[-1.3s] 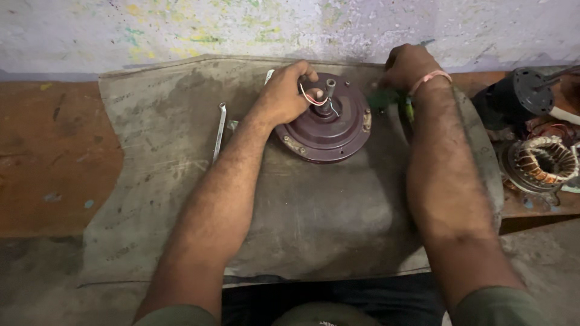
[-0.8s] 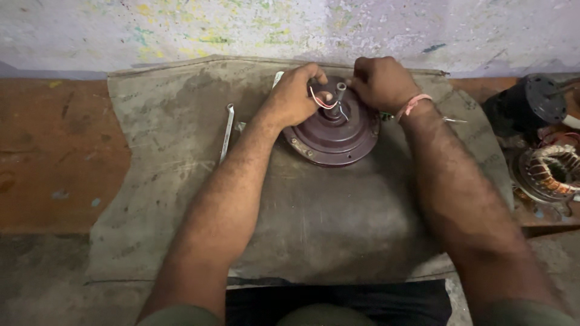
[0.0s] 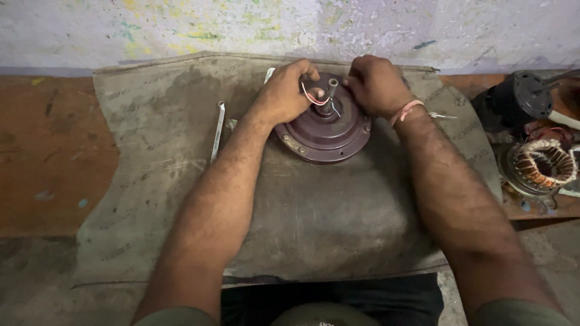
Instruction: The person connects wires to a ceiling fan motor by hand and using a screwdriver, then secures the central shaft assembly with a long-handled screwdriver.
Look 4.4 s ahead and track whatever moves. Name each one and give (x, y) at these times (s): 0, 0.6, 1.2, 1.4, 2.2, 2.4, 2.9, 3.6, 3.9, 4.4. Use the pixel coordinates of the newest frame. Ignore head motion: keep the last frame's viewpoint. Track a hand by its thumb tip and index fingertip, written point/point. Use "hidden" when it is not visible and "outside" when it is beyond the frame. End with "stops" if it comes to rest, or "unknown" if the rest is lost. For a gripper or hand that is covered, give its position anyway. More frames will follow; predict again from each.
maroon ceiling fan motor: (324, 119) (324, 119) (323, 119) (324, 119) (323, 118) (322, 118) (323, 119) (322, 117) (323, 119) (331, 62)
left hand: (324, 94)/(313, 77) (325, 94)/(313, 77) (324, 95)/(313, 79) (323, 94)/(313, 78) (323, 94)/(312, 78) (322, 94)/(312, 78) (320, 95)/(308, 78) (288, 86)/(261, 79) (303, 88)/(273, 86) (319, 74)/(284, 45)
right hand: (346, 81)/(354, 77) (347, 81)/(352, 77) (348, 82)/(351, 78) (356, 83)/(348, 76) (352, 85)/(347, 76) (350, 84)/(345, 77) (381, 97)/(376, 90) (354, 73)/(366, 77) (343, 85)/(354, 91) (360, 56)/(373, 23)

